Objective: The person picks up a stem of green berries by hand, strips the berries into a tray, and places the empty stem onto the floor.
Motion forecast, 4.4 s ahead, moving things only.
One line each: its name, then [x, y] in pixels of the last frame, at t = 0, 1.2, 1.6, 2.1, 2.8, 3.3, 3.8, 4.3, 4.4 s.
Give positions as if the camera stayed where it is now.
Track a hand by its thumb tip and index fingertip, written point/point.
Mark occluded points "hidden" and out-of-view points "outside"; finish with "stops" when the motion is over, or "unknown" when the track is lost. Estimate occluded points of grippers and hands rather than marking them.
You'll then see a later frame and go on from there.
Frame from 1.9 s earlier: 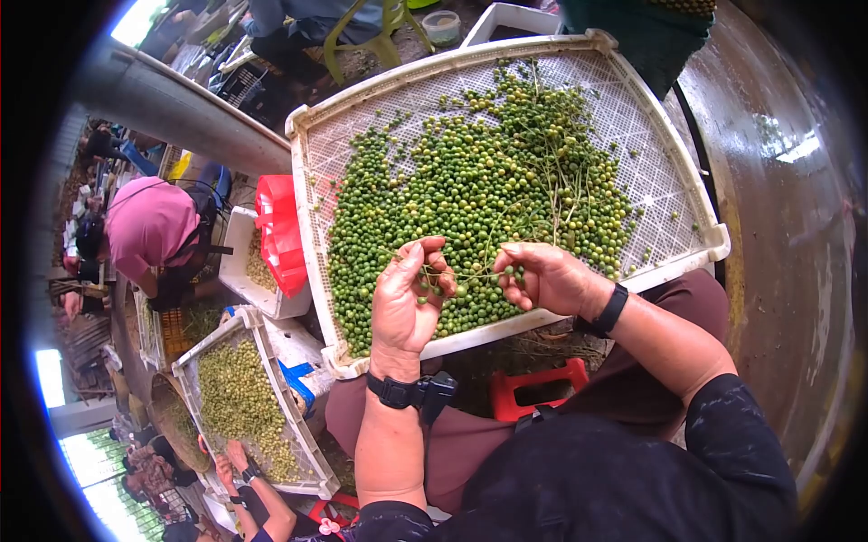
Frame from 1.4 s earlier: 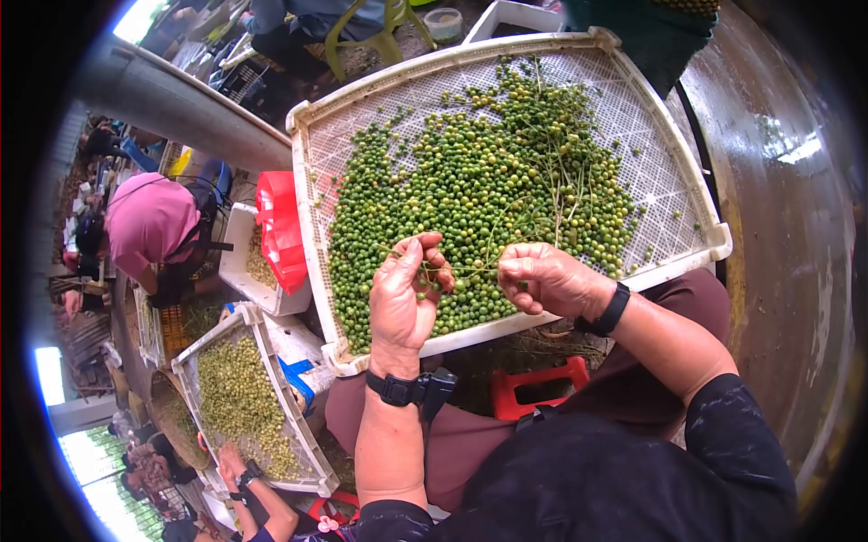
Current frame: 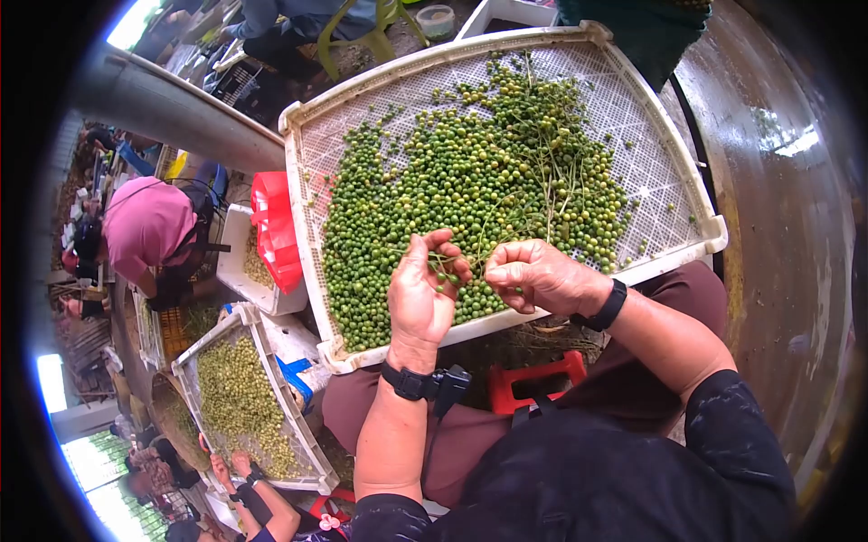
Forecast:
branched stem of green berries: [464, 268] [487, 326] [516, 385] [516, 370] [509, 363] [506, 374] [505, 372] [497, 380] [496, 381]
left hand: [410, 239]/[444, 234] [449, 317]/[471, 305] [525, 400]/[523, 362] [508, 384]/[509, 364] [511, 367]/[516, 362] [500, 369]/[506, 363] [501, 370]/[506, 363] [481, 378]/[497, 368] [482, 382]/[500, 369]
right hand: [492, 269]/[495, 278] [511, 321]/[503, 311] [546, 362]/[536, 359] [532, 363]/[526, 355] [531, 364]/[525, 360] [537, 372]/[528, 370] [542, 356]/[528, 360] [521, 316]/[517, 289] [513, 341]/[508, 320]

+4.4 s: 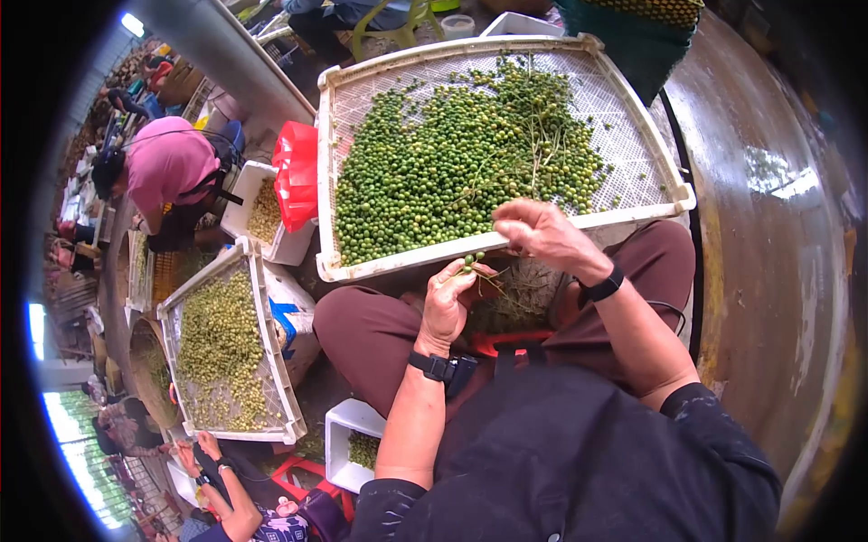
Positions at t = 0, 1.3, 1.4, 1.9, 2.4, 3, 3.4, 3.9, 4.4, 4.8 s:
branched stem of green berries: [483, 276] [495, 279] [494, 280] [499, 291] hidden hidden hidden hidden hidden hidden
brownish stem with a berry cluster: hidden hidden hidden [506, 175] [506, 175] [506, 175] [485, 185] [468, 194] [456, 199] [492, 178]
left hand: [470, 275]/[487, 265] [496, 276]/[501, 284] [496, 279]/[500, 286] [488, 281]/[493, 280] [506, 294]/[495, 290] [509, 295]/[501, 291] [507, 297]/[500, 293] [504, 306]/[494, 303] [506, 303]/[497, 296] [501, 286]/[500, 278]
right hand: [501, 230]/[497, 218] [498, 279]/[498, 277] [502, 279]/[500, 277] [509, 207]/[493, 201] [572, 172]/[570, 165] [566, 178]/[564, 173] [556, 179]/[553, 179] [380, 155]/[374, 137] [478, 193]/[475, 191] [516, 135]/[512, 149]

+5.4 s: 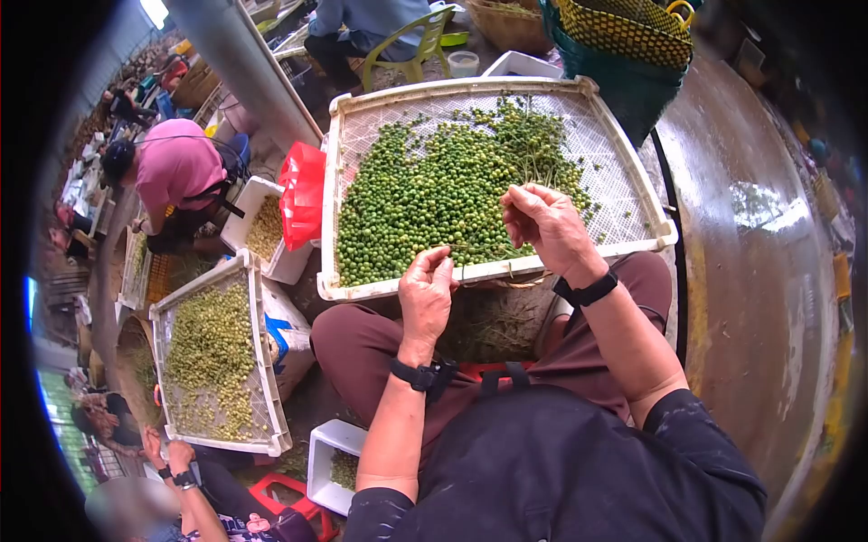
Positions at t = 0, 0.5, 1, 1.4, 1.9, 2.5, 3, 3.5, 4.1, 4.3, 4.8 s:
brownish stem with a berry cluster: [486, 280] [501, 286] [517, 259] [487, 298] [484, 294] [474, 300] [479, 300] [464, 318] hidden hidden hidden
long pale stem of green berries: hidden hidden hidden hidden hidden hidden hidden hidden hidden [519, 193] [534, 170]
left hand: [452, 259]/[451, 250] [480, 306]/[483, 302] [472, 287]/[473, 279] [465, 278]/[469, 279] [468, 279]/[470, 283] [447, 280]/[455, 278] [446, 282]/[457, 276] [441, 292]/[446, 286] [472, 331]/[474, 320] [475, 322]/[471, 311] [491, 326]/[484, 313]
right hand: [517, 189]/[508, 202] [502, 240]/[500, 230] [509, 230]/[509, 237] [484, 290]/[480, 302] [488, 298]/[483, 298] [485, 310]/[476, 302] [495, 289]/[482, 299] [513, 273]/[505, 270] [336, 251]/[330, 237] [440, 239]/[445, 229] [527, 205]/[535, 202]

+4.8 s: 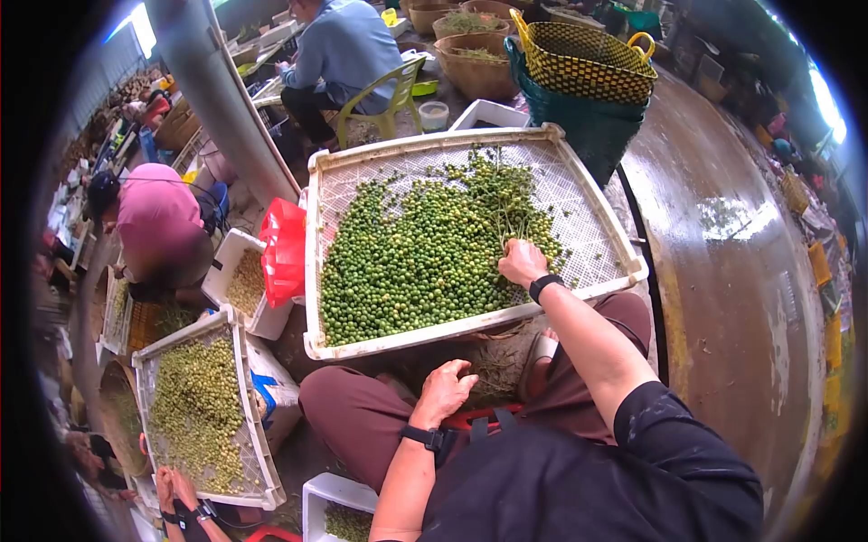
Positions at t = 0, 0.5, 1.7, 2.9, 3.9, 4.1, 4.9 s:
long pale stem of green berries: [507, 225] [512, 217] [384, 324] [416, 267] [430, 249] [427, 248] [434, 246]
left hand: [475, 377]/[468, 365] [480, 377]/[474, 365] [365, 307]/[381, 311] [447, 278]/[448, 281] [452, 270]/[454, 274] stops
right hand: [501, 258]/[509, 254] [523, 240]/[521, 235] [512, 305]/[507, 324] [471, 256]/[471, 263] [487, 235]/[487, 247] [487, 246]/[480, 245] [471, 259]/[475, 273]

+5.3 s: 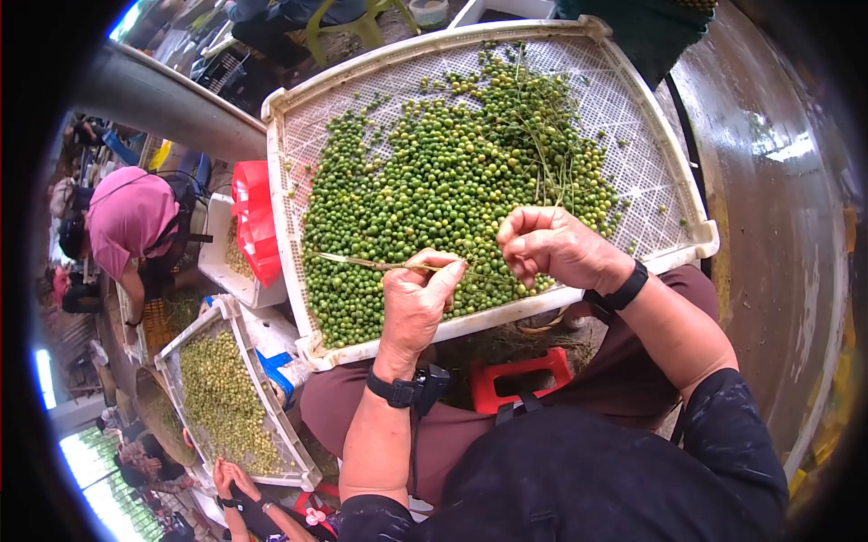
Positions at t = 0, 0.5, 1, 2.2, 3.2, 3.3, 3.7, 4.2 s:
long pale stem of green berries: [411, 267] [425, 270] [432, 272] [433, 263] [427, 261] [428, 259] [429, 264] [440, 279]
left hand: [458, 265]/[462, 270] [469, 268]/[472, 271] [479, 274]/[481, 280] [472, 268]/[472, 264] [468, 258]/[470, 259] [470, 258]/[474, 259] [474, 260]/[478, 260] [476, 269]/[476, 269]
right hand: [509, 241]/[506, 246] [490, 271]/[504, 269] [491, 251]/[499, 263] [501, 238]/[506, 244] [495, 239]/[499, 256] [497, 234]/[501, 254] [500, 237]/[510, 264] [493, 279]/[514, 292]

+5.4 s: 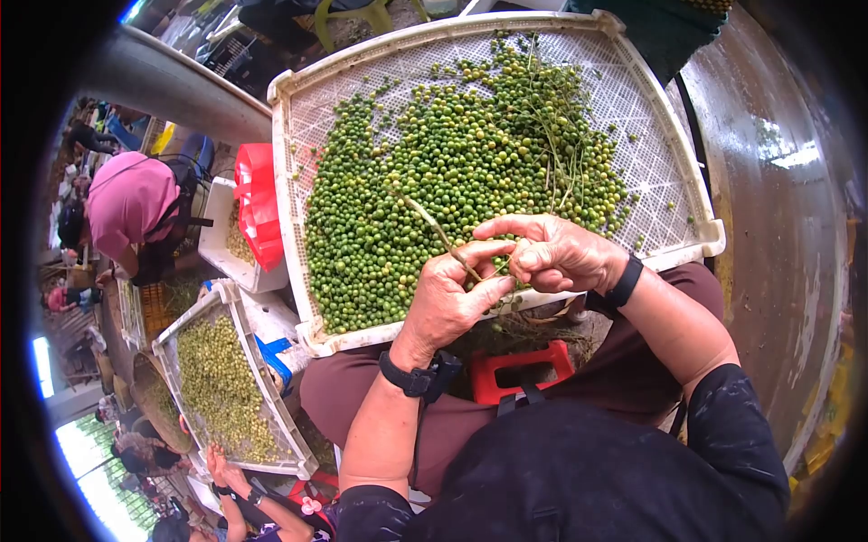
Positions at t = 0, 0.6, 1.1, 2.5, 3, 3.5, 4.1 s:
long pale stem of green berries: [464, 264] [458, 267] [456, 259] [412, 244] [415, 244] [441, 250] [439, 261]
left hand: [506, 281]/[511, 253] [496, 269]/[501, 263] [488, 258]/[491, 255] [432, 227]/[440, 230] [444, 229]/[449, 232] [474, 246]/[481, 249] [455, 251]/[466, 257]
right hand: [518, 257]/[482, 234] [508, 256]/[482, 244] [502, 240]/[487, 234] [501, 243]/[501, 252] [499, 261]/[496, 270] [493, 268]/[500, 279] [499, 241]/[495, 255]

